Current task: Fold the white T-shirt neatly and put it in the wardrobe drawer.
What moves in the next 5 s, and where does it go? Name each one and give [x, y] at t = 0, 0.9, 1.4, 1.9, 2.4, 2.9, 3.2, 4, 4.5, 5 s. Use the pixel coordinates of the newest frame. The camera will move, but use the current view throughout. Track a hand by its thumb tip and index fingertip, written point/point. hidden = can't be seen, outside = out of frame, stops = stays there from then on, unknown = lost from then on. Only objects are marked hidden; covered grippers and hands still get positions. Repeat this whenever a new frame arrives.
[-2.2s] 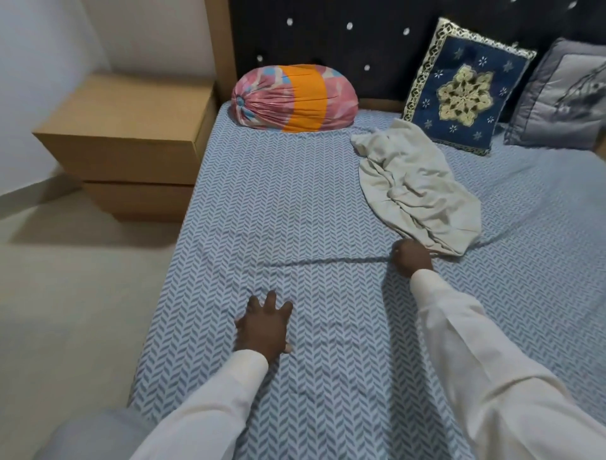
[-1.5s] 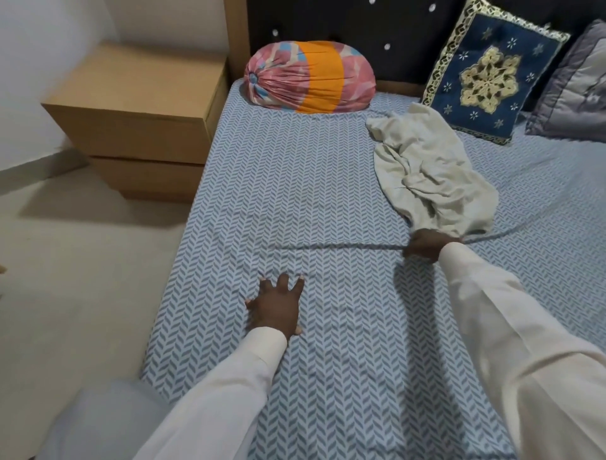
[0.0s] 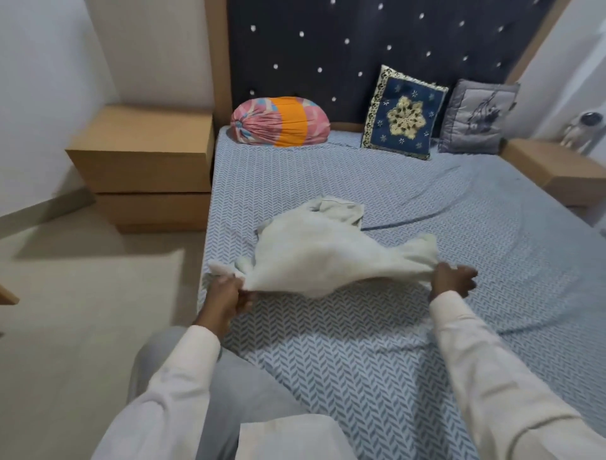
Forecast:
white T-shirt: [317, 251] [322, 261] [317, 256] [320, 234] [332, 279] [314, 265] [288, 270] [259, 274] [307, 241] [301, 245]
left hand: [240, 284]/[247, 280] [246, 226]/[246, 209] [252, 193]/[260, 207] [260, 140]/[257, 123] [324, 331]/[312, 294] [248, 257]/[251, 249] [292, 278]/[284, 278] [230, 278]/[237, 254] [243, 174]/[250, 182] [255, 184]/[256, 183]
right hand: [444, 271]/[454, 269] [376, 222]/[367, 228] [329, 316]/[321, 284] [369, 232]/[364, 235] [378, 277]/[392, 286] [361, 293]/[352, 275] [303, 332]/[296, 321] [329, 218]/[322, 222] [376, 182]/[365, 194] [379, 190]/[381, 186]

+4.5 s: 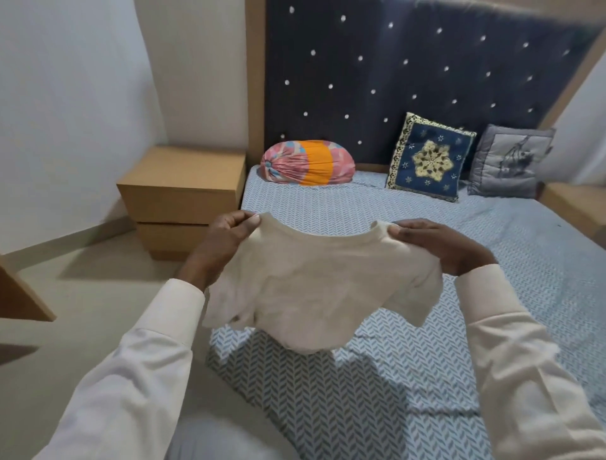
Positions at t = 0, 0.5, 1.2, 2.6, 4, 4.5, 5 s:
white T-shirt: [320, 285] [316, 288] [314, 297] [352, 293] [379, 306] [332, 319] [324, 314]
left hand: [261, 219]/[267, 225] [272, 227]/[273, 226] [266, 236]/[260, 233] [324, 335]/[319, 310] [322, 284]/[330, 288] [267, 295]/[254, 303] [289, 340]/[287, 326]
right hand: [390, 231]/[378, 243] [396, 237]/[397, 234] [391, 252]/[380, 235] [375, 303]/[363, 308] [397, 246]/[384, 254] [365, 298]/[367, 289] [323, 355]/[319, 329]

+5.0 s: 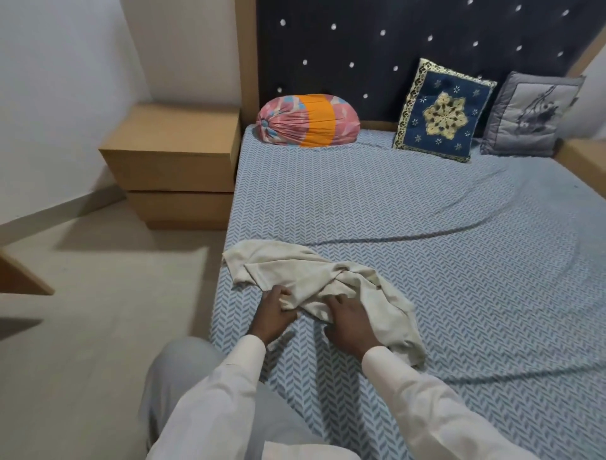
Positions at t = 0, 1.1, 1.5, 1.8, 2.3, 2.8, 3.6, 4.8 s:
white T-shirt: [329, 287] [323, 293] [323, 293] [333, 302] [364, 301] [331, 262] [346, 285] [333, 303]
left hand: [294, 314]/[291, 300] [252, 242]/[258, 255] [294, 236]/[299, 249] [246, 234]/[256, 243] [254, 276]/[256, 271] [216, 203]/[221, 203] [223, 282]/[219, 272] [214, 299]/[222, 295]
right hand: [329, 328]/[325, 302] [311, 242]/[309, 256] [303, 244]/[306, 249] [369, 316]/[364, 285] [431, 305]/[440, 306] [436, 244]/[444, 237] [473, 272]/[470, 267] [387, 302]/[386, 303]

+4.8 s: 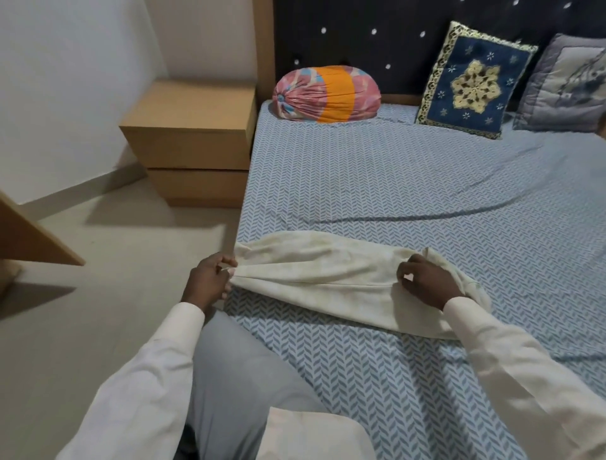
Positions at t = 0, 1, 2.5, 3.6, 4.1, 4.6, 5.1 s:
white T-shirt: [346, 280] [337, 288] [350, 228] [353, 278] [347, 281] [356, 284] [358, 277]
left hand: [228, 272]/[236, 268] [231, 301]/[228, 303] [253, 286]/[256, 284] [234, 342]/[237, 328] [334, 347]/[339, 308] [325, 357]/[331, 308] [354, 328]/[350, 292]
right hand: [401, 280]/[400, 281] [436, 344]/[440, 337] [433, 284]/[430, 277] [447, 369]/[453, 367] [466, 340]/[472, 350] [544, 378]/[544, 373] [510, 330]/[510, 334]

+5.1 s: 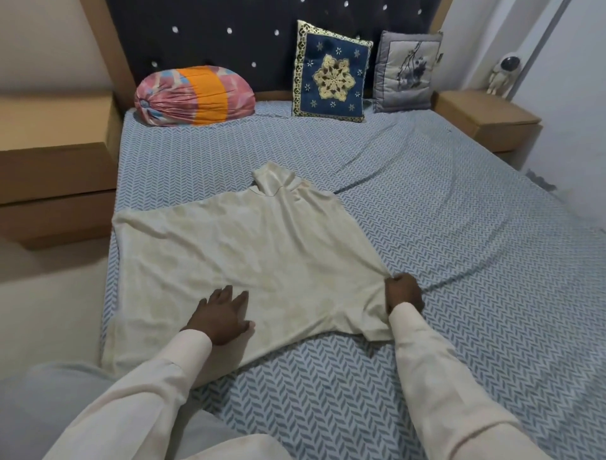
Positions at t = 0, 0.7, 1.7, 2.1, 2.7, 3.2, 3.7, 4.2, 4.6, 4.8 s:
white T-shirt: [251, 270] [259, 270] [245, 254] [241, 264] [236, 251] [238, 252] [249, 255] [247, 252] [240, 255] [246, 260]
left hand: [253, 321]/[246, 287] [247, 263]/[237, 241] [242, 237]/[232, 211] [159, 220]/[159, 212] [128, 201]/[126, 202] [185, 207]/[179, 190] [235, 239]/[226, 201] [237, 238]/[228, 199] [238, 237]/[225, 202] [220, 238]/[226, 227]
right hand: [388, 279]/[390, 282] [344, 216]/[364, 209] [286, 171]/[284, 164] [258, 196]/[258, 192] [265, 189]/[267, 188] [252, 191]/[250, 182] [300, 183]/[306, 183] [320, 184]/[323, 185] [335, 206]/[337, 199] [349, 250]/[349, 242]

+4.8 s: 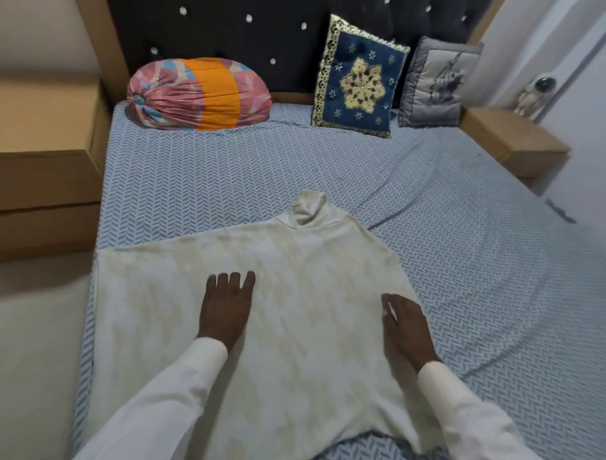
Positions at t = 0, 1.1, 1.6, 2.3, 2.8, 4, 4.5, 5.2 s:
white T-shirt: [265, 327] [284, 386] [288, 387] [280, 353] [280, 308] [272, 304] stops
left hand: [235, 298]/[241, 280] outside outside outside/[86, 454] [98, 378]/[88, 375] [281, 400]/[274, 355] [160, 375]/[162, 349] [244, 380]/[217, 339]
right hand: [389, 317]/[387, 303] [413, 414]/[423, 396] [385, 448]/[378, 443] [350, 345]/[349, 344] [328, 312]/[329, 309] [424, 323]/[427, 323] [324, 305]/[326, 291] [427, 326]/[423, 322]

